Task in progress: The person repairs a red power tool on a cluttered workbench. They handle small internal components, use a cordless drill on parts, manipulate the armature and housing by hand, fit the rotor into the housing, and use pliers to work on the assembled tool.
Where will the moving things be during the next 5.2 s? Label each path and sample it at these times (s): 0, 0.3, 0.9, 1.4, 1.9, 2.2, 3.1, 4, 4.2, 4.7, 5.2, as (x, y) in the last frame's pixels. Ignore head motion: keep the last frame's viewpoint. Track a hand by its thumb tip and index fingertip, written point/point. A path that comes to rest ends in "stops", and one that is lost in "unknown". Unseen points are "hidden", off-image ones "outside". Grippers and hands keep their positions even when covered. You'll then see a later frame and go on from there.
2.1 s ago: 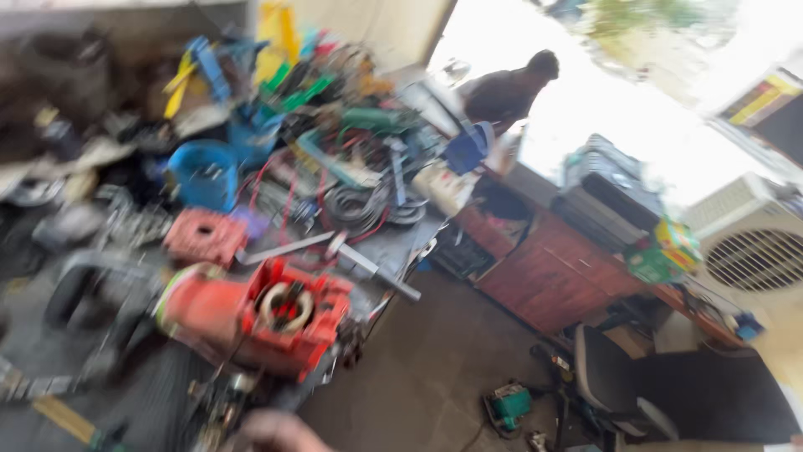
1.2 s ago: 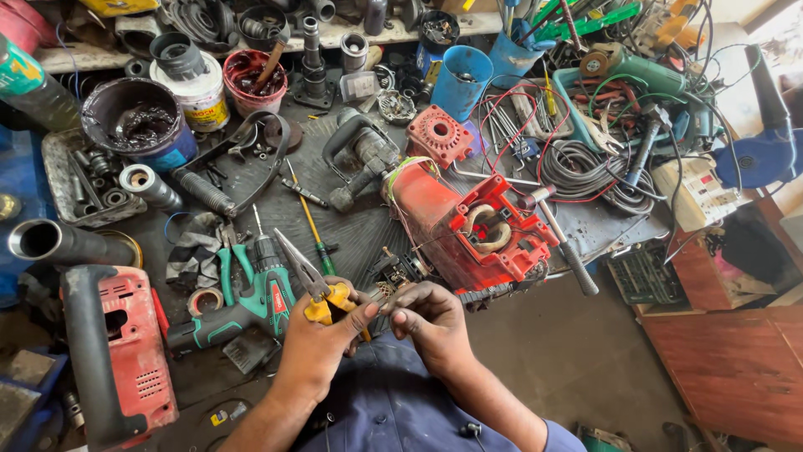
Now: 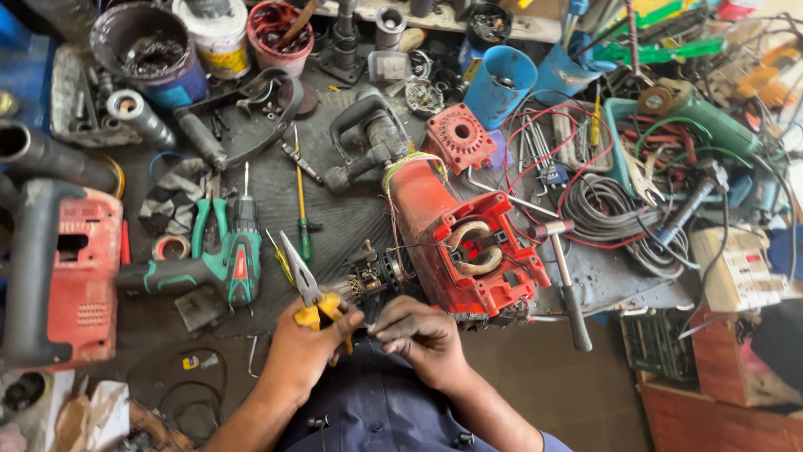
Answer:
yellow-handled long-nose pliers: (314, 299) (332, 336) (336, 343) (356, 333) (336, 327) (290, 313) (257, 335) (188, 234) (216, 207) (223, 207) (223, 207)
short blue wire: (368, 329) (373, 354) (376, 354) (397, 344) hidden hidden hidden hidden hidden (299, 299) (333, 294)
left hand: (359, 318)/(345, 312) (370, 355)/(356, 349) (372, 358)/(358, 352) (337, 346)/(345, 292) (311, 330)/(319, 301) (288, 318)/(279, 297) (258, 352)/(248, 341) (177, 244)/(166, 214) (203, 227)/(192, 185) (285, 309)/(299, 290) (304, 300)/(310, 305)
right hand: (383, 349)/(383, 340) (379, 366)/(385, 357) (397, 357)/(397, 347) (402, 347)/(395, 342) (358, 339)/(351, 332) (302, 327)/(306, 316) (244, 339)/(232, 335) (347, 321)/(338, 320) (365, 303)/(356, 297) (352, 293)/(346, 284) (342, 315)/(374, 305)

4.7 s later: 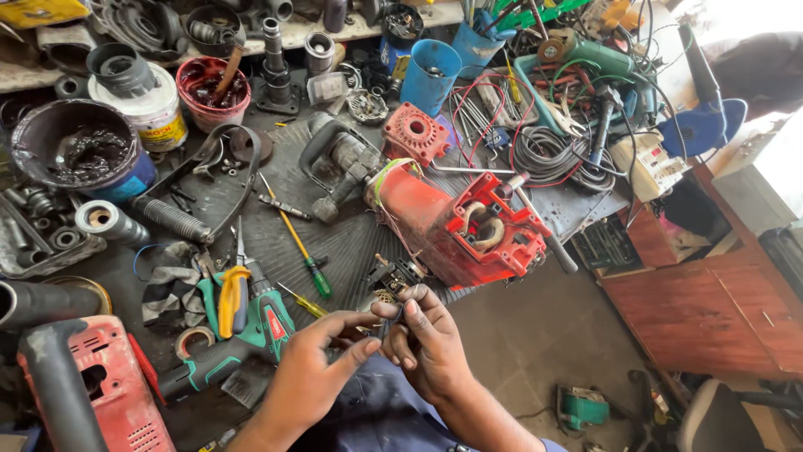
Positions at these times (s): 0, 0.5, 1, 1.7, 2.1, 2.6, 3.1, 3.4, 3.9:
short blue wire: (375, 329) (396, 313) (387, 355) (367, 366) (359, 370) (349, 376) (353, 370) (378, 360) hidden
left hand: (371, 343)/(370, 322) (376, 328)/(380, 331) (374, 360)/(366, 358) (360, 378)/(359, 363) (357, 384)/(352, 373) (331, 370)/(325, 361) (339, 370)/(335, 355) (361, 373)/(367, 353) (400, 357)/(396, 344)
right hand: (417, 304)/(407, 300) (431, 325)/(456, 305) (395, 372)/(397, 365) (372, 376)/(376, 367) (365, 380)/(375, 384) (365, 395)/(366, 360) (372, 380)/(371, 368) (393, 374)/(392, 362) (432, 375)/(439, 367)

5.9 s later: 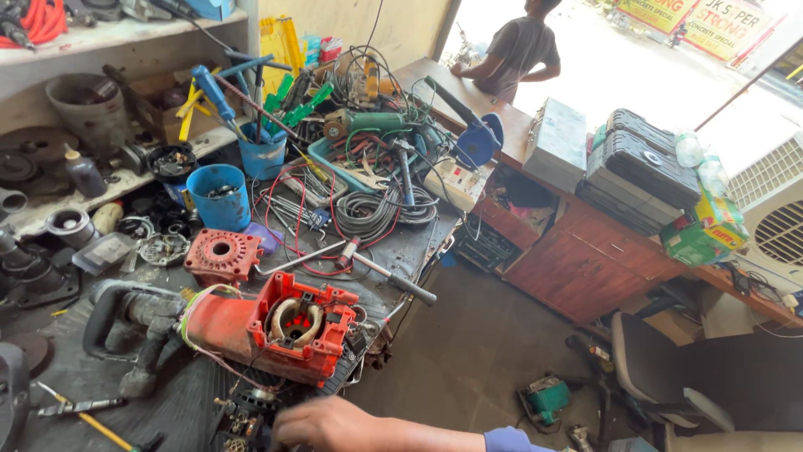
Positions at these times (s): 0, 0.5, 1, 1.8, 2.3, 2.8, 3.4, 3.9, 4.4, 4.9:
motor armature with brush holder: (245, 421) (245, 421) (245, 421) (245, 421) (245, 421) (245, 421) (245, 421) (245, 421) (245, 421) (239, 448)
right hand: outside/(278, 447) outside/(273, 441) (287, 451)/(271, 441) outside outside outside outside outside (265, 438)/(275, 402) outside/(240, 386)

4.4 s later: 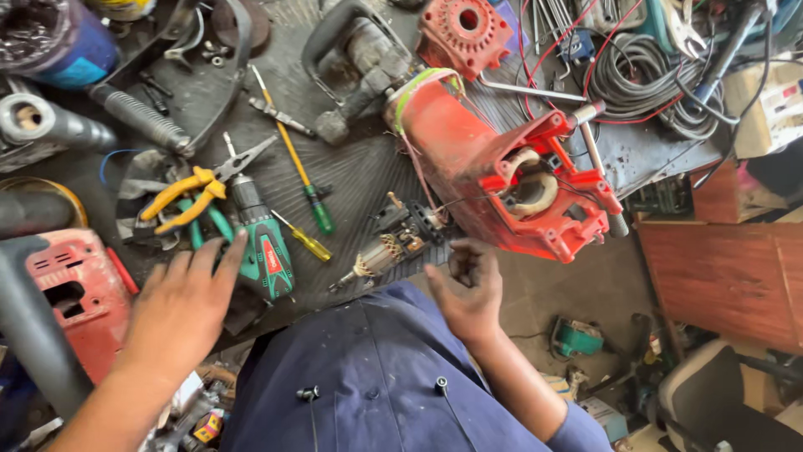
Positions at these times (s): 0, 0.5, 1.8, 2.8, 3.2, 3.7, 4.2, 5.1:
green cordless drill: (262, 255) (335, 347) (387, 332) (406, 314) (391, 309) (312, 331) (264, 267) (262, 264)
left hand: (218, 298)/(240, 230) (326, 385)/(314, 316) (378, 378)/(378, 293) (387, 361)/(395, 286) (373, 368)/(384, 289) (318, 387)/(298, 320) (255, 320)/(249, 283) (355, 302)/(351, 286)
right hand: (429, 270)/(453, 245) (400, 263)/(434, 209) (416, 256)/(426, 213) (415, 261)/(420, 226) (416, 262)/(420, 226) (418, 263)/(422, 242) (429, 262)/(418, 260) (402, 257)/(375, 233)

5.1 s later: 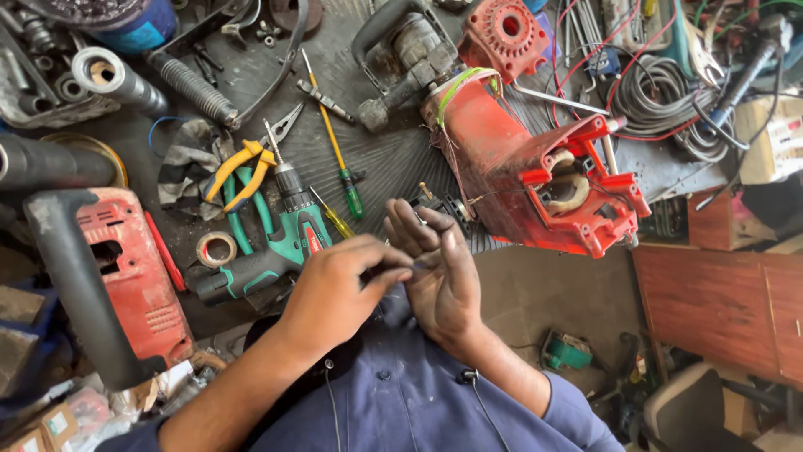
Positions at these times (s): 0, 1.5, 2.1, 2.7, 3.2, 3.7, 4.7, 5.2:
short blue wire: (418, 266) hidden (458, 254) (463, 265) (471, 248) (464, 268) stops
left hand: (404, 274)/(400, 259) (384, 326)/(405, 306) (457, 263)/(469, 248) (468, 275)/(458, 261) (463, 263)/(463, 248) (459, 273)/(451, 265) (459, 279)/(450, 267) (459, 280)/(456, 267)
right hand: (451, 236)/(425, 212) (398, 310)/(392, 296) (460, 259)/(452, 248) (466, 261)/(479, 254) (471, 252)/(487, 243) (471, 269)/(478, 252) (468, 274)/(475, 264) (466, 279)/(472, 270)

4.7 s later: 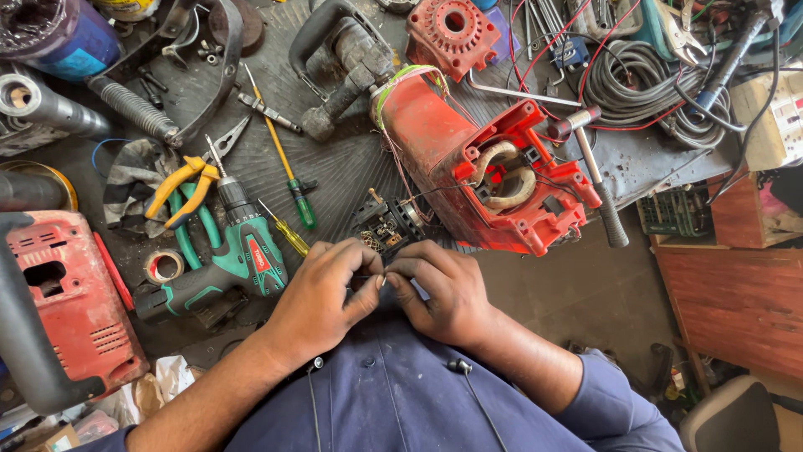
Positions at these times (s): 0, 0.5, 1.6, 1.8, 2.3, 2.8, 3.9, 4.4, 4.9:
short blue wire: (383, 279) (386, 277) (385, 287) (373, 288) (403, 296) (396, 283) (383, 226) stops
left hand: (381, 285)/(372, 272) (380, 287)/(376, 273) (370, 296)/(375, 285) (373, 305)/(371, 278) (397, 310)/(401, 285) (383, 297)/(386, 278) (379, 232)/(375, 227) (381, 236)/(376, 229) (381, 240)/(376, 232)
right hand: (390, 279)/(393, 267) (392, 285)/(397, 275) (395, 284)/(395, 310) (400, 297)/(397, 314) (409, 303)/(412, 306) (402, 290)/(406, 297) (392, 250)/(407, 223) (394, 241)/(411, 210) (391, 245)/(394, 232)

